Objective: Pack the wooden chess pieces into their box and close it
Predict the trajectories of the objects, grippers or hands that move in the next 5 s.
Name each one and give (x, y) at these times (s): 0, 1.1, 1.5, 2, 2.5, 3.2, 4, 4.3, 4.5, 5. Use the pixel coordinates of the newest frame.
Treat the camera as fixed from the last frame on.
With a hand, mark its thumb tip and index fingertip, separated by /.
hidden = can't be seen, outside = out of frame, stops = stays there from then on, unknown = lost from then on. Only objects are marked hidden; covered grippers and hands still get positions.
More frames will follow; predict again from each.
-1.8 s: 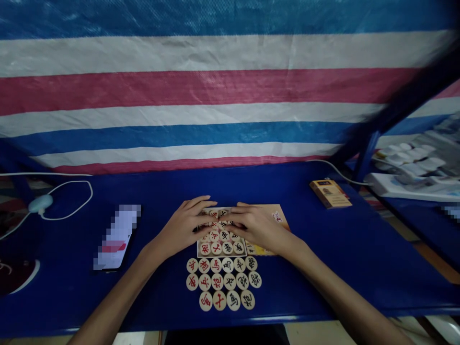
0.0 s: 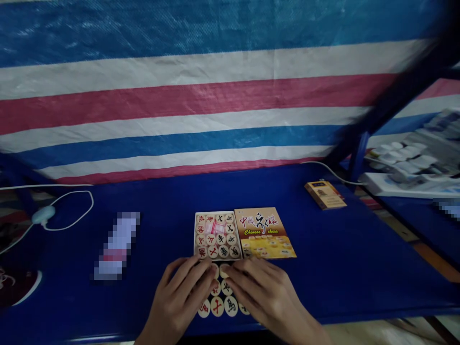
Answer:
wooden chess piece, red character: (211, 240) (211, 240) (211, 240) (211, 239) (211, 237) (203, 231) (198, 272) stops
wooden chess piece, black character: (221, 240) (221, 240) (221, 240) (222, 239) (222, 236) (225, 232) (238, 271) stops
left hand: (210, 283)/(218, 272) (192, 248)/(194, 229) (190, 249)/(195, 229) (207, 236)/(210, 233) (210, 242)/(210, 236) (199, 237)/(202, 227) (191, 277)/(197, 264) (191, 279)/(199, 263) (186, 276)/(194, 263) (205, 223)/(206, 220)
right hand: (235, 283)/(223, 271) (249, 268)/(244, 254) (237, 276)/(231, 263) (220, 237)/(222, 234) (220, 241)/(220, 234) (227, 239)/(223, 228) (247, 279)/(238, 263) (248, 282)/(238, 264) (250, 282)/(241, 265) (227, 225)/(227, 221)

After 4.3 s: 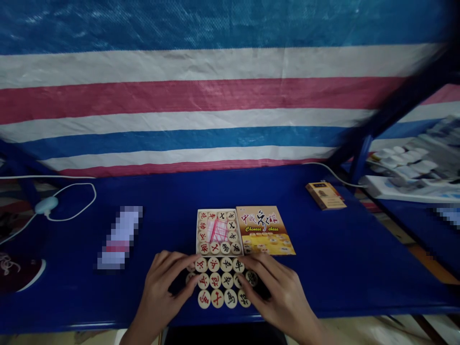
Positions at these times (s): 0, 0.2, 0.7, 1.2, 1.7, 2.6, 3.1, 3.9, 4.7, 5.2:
wooden chess piece, red character: (212, 216) (212, 216) (212, 216) (213, 220) (186, 259) (190, 265) stops
wooden chess piece, black character: (221, 216) (221, 216) (221, 216) (224, 220) (251, 259) (249, 264) stops
wooden chess piece, red character: (203, 216) (203, 216) (203, 216) (203, 216) (203, 216) (203, 216) (203, 216) (204, 218) (206, 222) (214, 286)
wooden chess piece, black character: (231, 216) (231, 216) (231, 216) (231, 216) (231, 216) (231, 216) (231, 216) (231, 218) (232, 225) (227, 289)
left hand: (193, 272)/(201, 258) (189, 270)/(197, 257) (208, 219)/(208, 217) (213, 223)/(214, 218) (182, 263)/(186, 250) (185, 271)/(189, 258) (191, 228)/(194, 222) (205, 219)/(209, 218) (205, 231)/(208, 219) (207, 295)/(219, 277)
right hand: (248, 277)/(239, 260) (251, 277)/(242, 260) (230, 222)/(229, 218) (224, 222)/(223, 219) (257, 266)/(252, 251) (266, 270)/(258, 255) (247, 228)/(242, 226) (229, 221)/(225, 217) (232, 233)/(230, 222) (239, 302)/(228, 279)

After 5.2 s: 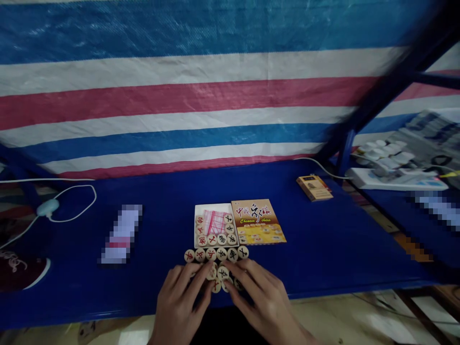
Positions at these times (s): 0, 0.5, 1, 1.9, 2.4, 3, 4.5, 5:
wooden chess piece, red character: hidden hidden hidden (201, 220) (202, 219) (208, 220) (201, 268) (201, 270)
wooden chess piece, black character: hidden hidden hidden (227, 220) (228, 218) (220, 217) (236, 266) (236, 266)
left hand: (205, 280)/(215, 263) (201, 278)/(214, 269) (205, 209)/(206, 212) (202, 215)/(204, 218) (203, 214)/(200, 218) (211, 222)/(210, 216) (194, 278)/(205, 269) (200, 247)/(205, 245)
right hand: (235, 285)/(224, 264) (233, 279)/(225, 261) (225, 207)/(229, 217) (224, 212)/(231, 222) (224, 215)/(223, 215) (222, 220)/(220, 213) (245, 280)/(236, 265) (241, 248)/(234, 247)

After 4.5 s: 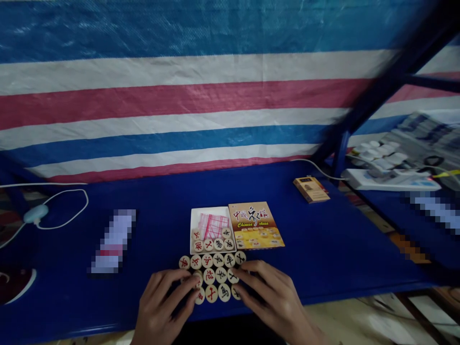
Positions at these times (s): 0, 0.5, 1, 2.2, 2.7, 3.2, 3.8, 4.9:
wooden chess piece, red character: (208, 244) (208, 244) (206, 244) (182, 276) (185, 283) (186, 278) stops
wooden chess piece, black character: (218, 243) (218, 243) (215, 237) (246, 272) stops
left hand: (189, 289)/(201, 280) (195, 256)/(200, 254) (203, 244)/(207, 237) (179, 280)/(185, 267) (178, 292)/(185, 273) (184, 287)/(186, 266) (193, 237)/(195, 236) (205, 232)/(203, 233)
right hand: (243, 290)/(233, 275) (238, 257)/(231, 255) (225, 239)/(219, 236) (252, 281)/(248, 263) (254, 289)/(246, 270) (256, 286)/(246, 268) (232, 236)/(226, 227) (224, 234)/(218, 222)

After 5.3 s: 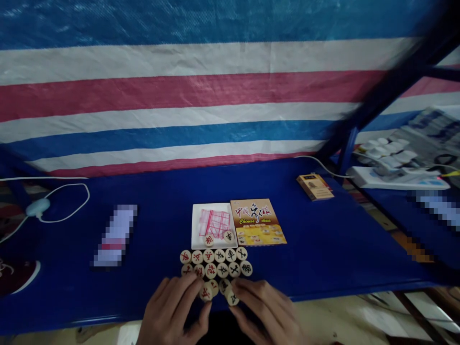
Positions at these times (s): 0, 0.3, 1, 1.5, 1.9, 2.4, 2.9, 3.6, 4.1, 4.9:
wooden chess piece, red character: (208, 240) (208, 240) (208, 240) (208, 235) (207, 230) (207, 243) (200, 252) (190, 286) (199, 294) (200, 290)
wooden chess piece, black character: (228, 236) (228, 236) (228, 236) (228, 232) (227, 231) (224, 243) (228, 252) (244, 281) (239, 286) (239, 286)
left hand: (201, 294)/(205, 282) (206, 299)/(210, 286) (192, 244)/(199, 236) (207, 231)/(208, 223) (206, 232)/(205, 228) (202, 248)/(206, 237) (196, 254)/(199, 246) (184, 292)/(191, 278) (192, 300)/(202, 285) (185, 219)/(192, 213)
right hand: (243, 308)/(235, 292) (241, 308)/(232, 299) (246, 251)/(236, 246) (230, 234)/(225, 230) (228, 234)/(225, 228) (230, 251)/(222, 235) (233, 257)/(230, 245) (252, 289)/(250, 276) (246, 300)/(239, 283) (231, 228)/(226, 222)

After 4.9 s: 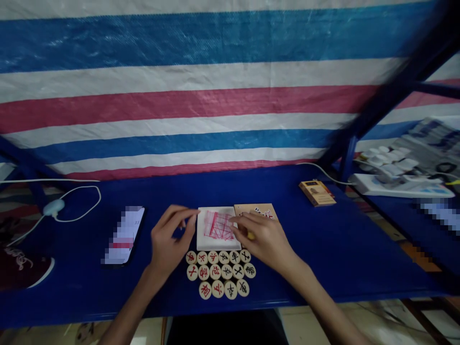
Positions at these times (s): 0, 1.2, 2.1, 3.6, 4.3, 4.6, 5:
folded white and red chessboard sheet: (219, 226) (218, 221) (219, 223) (216, 220) (217, 214) (222, 217) (219, 219)
left hand: (192, 219)/(199, 214) (206, 208)/(205, 214) (203, 211)/(199, 223) (206, 214)/(205, 221) (203, 219)/(211, 213) (202, 212)/(207, 200) (207, 214)/(204, 221)
right hand: (235, 230)/(230, 224) (227, 211)/(225, 207) (234, 218)/(237, 224) (232, 217)/(233, 195) (233, 215)/(230, 198) (235, 215)/(231, 204) (234, 217)/(229, 205)

